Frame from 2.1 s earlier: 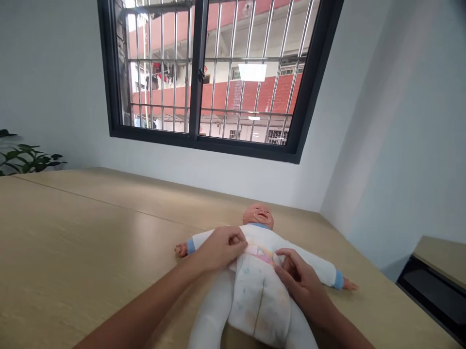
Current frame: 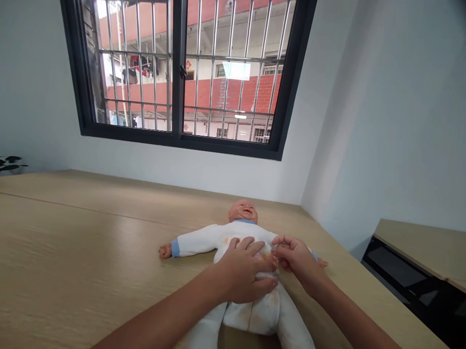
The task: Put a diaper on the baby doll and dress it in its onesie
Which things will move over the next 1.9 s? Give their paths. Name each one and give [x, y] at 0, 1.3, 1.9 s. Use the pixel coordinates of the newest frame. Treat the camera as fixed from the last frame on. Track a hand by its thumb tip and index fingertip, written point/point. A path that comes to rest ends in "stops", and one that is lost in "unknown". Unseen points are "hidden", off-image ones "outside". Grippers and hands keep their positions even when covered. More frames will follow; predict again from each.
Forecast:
white printed diaper: [252, 299] [254, 283] [254, 284]
left hand: [277, 285]/[276, 274] [240, 258]/[242, 246] [243, 256]/[243, 246]
right hand: [274, 250]/[276, 245] [269, 255]/[269, 260] [269, 252]/[271, 259]

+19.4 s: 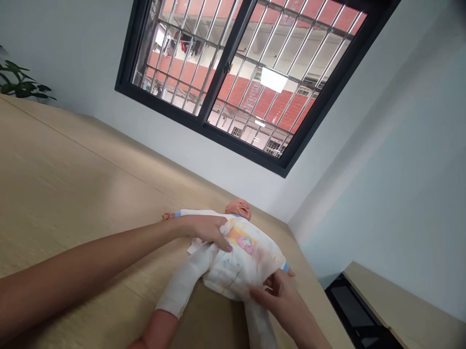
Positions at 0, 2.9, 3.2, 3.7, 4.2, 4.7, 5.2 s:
white printed diaper: [239, 262] [229, 257] [232, 255] [232, 265] [228, 271] [217, 272] [217, 272]
left hand: [231, 251]/[236, 242] [211, 232]/[211, 233] [222, 227]/[227, 224] [241, 231]/[250, 231] [244, 256]/[254, 264] [250, 265]/[253, 265] [250, 272]/[253, 261]
right hand: [252, 283]/[254, 270] [249, 249]/[247, 249] [250, 249]/[248, 247] [249, 247]/[248, 251] [267, 252]/[268, 263] [244, 305]/[248, 330] [260, 316]/[254, 323]

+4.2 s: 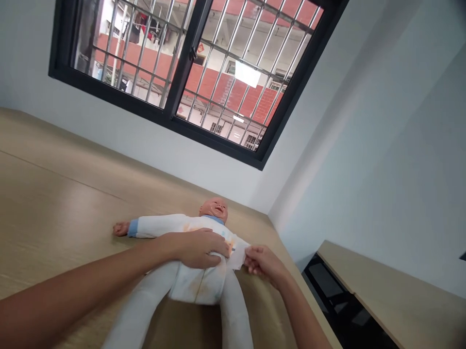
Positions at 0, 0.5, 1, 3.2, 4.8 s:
white printed diaper: [201, 277] [187, 281] [187, 282] [184, 282] [201, 268]
left hand: [217, 259]/[229, 264] [224, 266]/[228, 265] [225, 274]/[229, 261] [228, 251]/[222, 254] unknown
right hand: [243, 249]/[246, 259] [215, 316]/[221, 342] [234, 322]/[229, 330] [226, 263]/[228, 265] [231, 268]/[236, 273]

